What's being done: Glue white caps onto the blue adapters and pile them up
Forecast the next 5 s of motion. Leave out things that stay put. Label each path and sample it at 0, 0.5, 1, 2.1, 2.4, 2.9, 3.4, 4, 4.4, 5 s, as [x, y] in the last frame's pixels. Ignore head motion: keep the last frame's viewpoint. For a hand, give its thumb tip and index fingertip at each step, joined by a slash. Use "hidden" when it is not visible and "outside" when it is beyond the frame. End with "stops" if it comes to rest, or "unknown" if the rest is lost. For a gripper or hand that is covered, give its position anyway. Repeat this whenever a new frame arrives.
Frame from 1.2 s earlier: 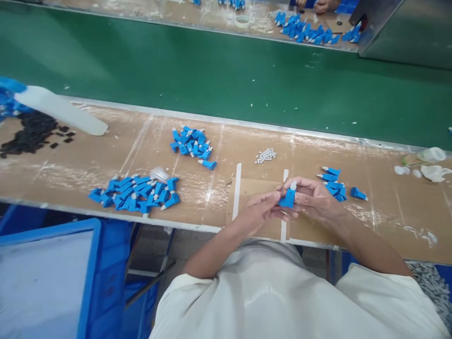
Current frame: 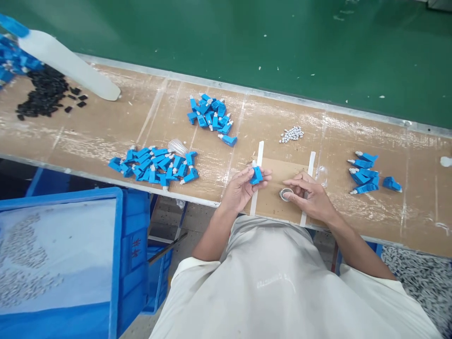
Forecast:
blue adapter with white tip: [256, 175] [256, 177] [268, 182] [287, 189] [284, 188] [277, 189] [273, 196] [272, 196] [268, 194] [253, 174]
thin glue applicator stick: hidden [293, 191] [297, 190] [300, 184] [297, 184] [297, 184] [306, 196] [297, 194] [295, 193] hidden
left hand: [258, 168]/[262, 171] [258, 172]/[262, 173] [269, 177]/[269, 176] [288, 185]/[290, 190] [287, 184]/[289, 191] [281, 185]/[286, 191] [279, 192]/[284, 189] [277, 195]/[283, 190] [274, 190]/[279, 188] [262, 175]/[267, 177]
right hand: [283, 193]/[280, 185] [285, 189]/[281, 188] [294, 190]/[289, 191] [309, 181]/[304, 180] [303, 184]/[298, 182] [307, 185]/[300, 186] [322, 198]/[314, 197] [301, 197]/[295, 195] [297, 193]/[292, 186] [304, 135]/[299, 138]

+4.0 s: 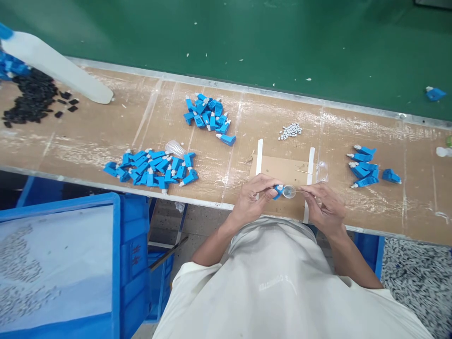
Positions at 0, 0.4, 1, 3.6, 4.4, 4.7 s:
blue adapter with white tip: [278, 191] [274, 189] [265, 181] hidden [259, 187] [270, 186]
left hand: [280, 191]/[285, 187] [277, 187]/[281, 185] [263, 172]/[268, 174] unknown
right hand: [303, 193]/[297, 191] [299, 189]/[293, 183] [302, 131]/[298, 134] [244, 116]/[245, 119] [254, 95]/[253, 100] [311, 97]/[310, 103]

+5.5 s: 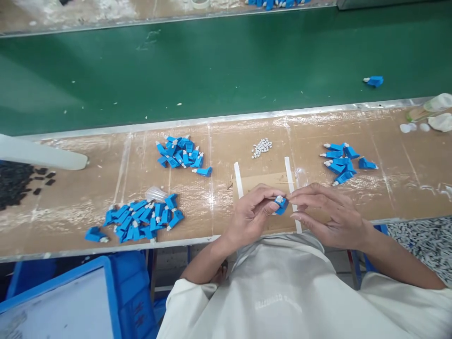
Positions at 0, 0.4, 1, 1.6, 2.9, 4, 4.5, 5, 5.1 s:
blue adapter with white tip: [281, 204] [282, 203] [280, 204] [276, 200] [267, 178] [246, 183] [245, 183] [249, 184] [251, 186]
blue adapter with white tip: [374, 81] [374, 81] [374, 81] [374, 81] [332, 82] hidden hidden hidden hidden
thin glue applicator stick: hidden hidden [290, 196] [302, 193] hidden hidden hidden hidden [285, 166]
left hand: [278, 203]/[287, 198] [281, 203]/[293, 197] [283, 202]/[293, 200] [275, 194]/[281, 194] [269, 168]/[270, 177] [250, 174]/[249, 183] [249, 173]/[250, 181] [226, 161]/[217, 160] [238, 157]/[235, 157]
right hand: [293, 212]/[288, 206] [297, 203]/[289, 204] [304, 200]/[285, 203] [304, 189]/[309, 194] [325, 90]/[333, 80] [258, 143]/[258, 147] [257, 144]/[259, 147] [276, 152]/[280, 158] [291, 163]/[292, 170]

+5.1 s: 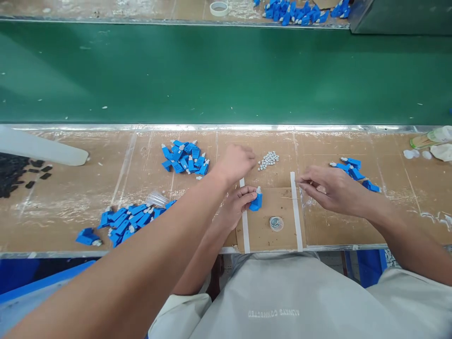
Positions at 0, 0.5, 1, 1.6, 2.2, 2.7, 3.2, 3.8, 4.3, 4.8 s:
blue adapter with white tip: [256, 201] [242, 210] [275, 251] [315, 222] [310, 218] [312, 221] [311, 222] [308, 216] [313, 224] [311, 225]
thin glue applicator stick: [294, 186] [332, 210] hidden hidden hidden hidden hidden hidden hidden hidden
left hand: [245, 169]/[242, 170] [266, 167]/[266, 174] [271, 200]/[270, 221] [325, 213]/[310, 215] [317, 209]/[305, 213] [319, 212]/[308, 214] [316, 216]/[310, 214] [315, 211]/[307, 208] [322, 218]/[313, 218] [320, 219]/[311, 219]
right hand: [300, 184]/[300, 189] [340, 209]/[335, 209] [338, 215]/[331, 211] [331, 216]/[323, 212] [341, 208]/[329, 209] [329, 215]/[323, 213] [321, 218]/[317, 218] [314, 216]/[314, 216] [322, 221]/[312, 207] [321, 223]/[308, 206]

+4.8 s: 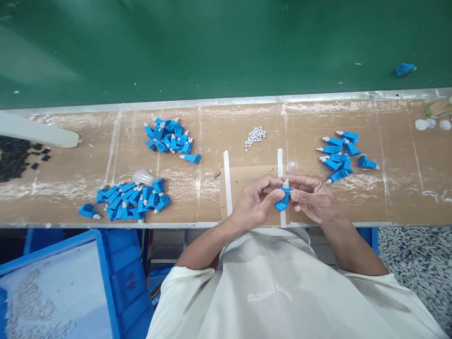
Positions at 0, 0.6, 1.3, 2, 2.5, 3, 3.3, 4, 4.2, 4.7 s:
blue adapter with white tip: [283, 198] [289, 203] [293, 202] [292, 200] [284, 197] [287, 190] [188, 108] [190, 126] stops
blue adapter with white tip: [405, 69] [405, 69] [405, 69] [405, 69] [405, 69] [405, 69] [405, 69] [405, 69] [339, 32] [284, 162]
left hand: [289, 190]/[286, 193] [291, 202]/[297, 201] [289, 205]/[300, 206] [286, 199]/[298, 197] [287, 189]/[289, 189] [285, 182]/[280, 178] [192, 112]/[195, 107] [225, 134]/[230, 132] [253, 157]/[259, 155] [276, 144]/[288, 158]
right hand: [293, 195]/[284, 179] [297, 212]/[288, 189] [297, 210]/[294, 201] [299, 200]/[297, 195] [292, 209]/[290, 185] [298, 205]/[300, 181] [288, 205]/[283, 197] [334, 77]/[352, 73] [323, 68]/[333, 70] [286, 167]/[277, 165]

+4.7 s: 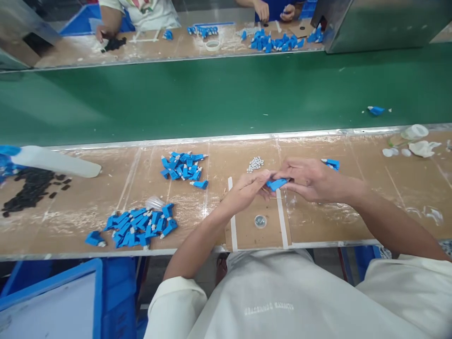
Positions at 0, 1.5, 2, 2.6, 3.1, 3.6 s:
blue adapter with white tip: [277, 184] [246, 192] [239, 196] [256, 187] [253, 197] [238, 184]
blue adapter with white tip: [376, 110] [376, 110] [349, 111] [341, 169] stops
left hand: [271, 172]/[282, 182] [248, 191]/[251, 192] [239, 192]/[241, 195] [254, 177]/[260, 178] [262, 196]/[265, 193] [250, 183]/[256, 176]
right hand: [280, 188]/[273, 187] [338, 133]/[342, 128] [342, 122]/[345, 121] [352, 173]/[357, 163] [274, 199]/[269, 191] [263, 214]/[262, 212]

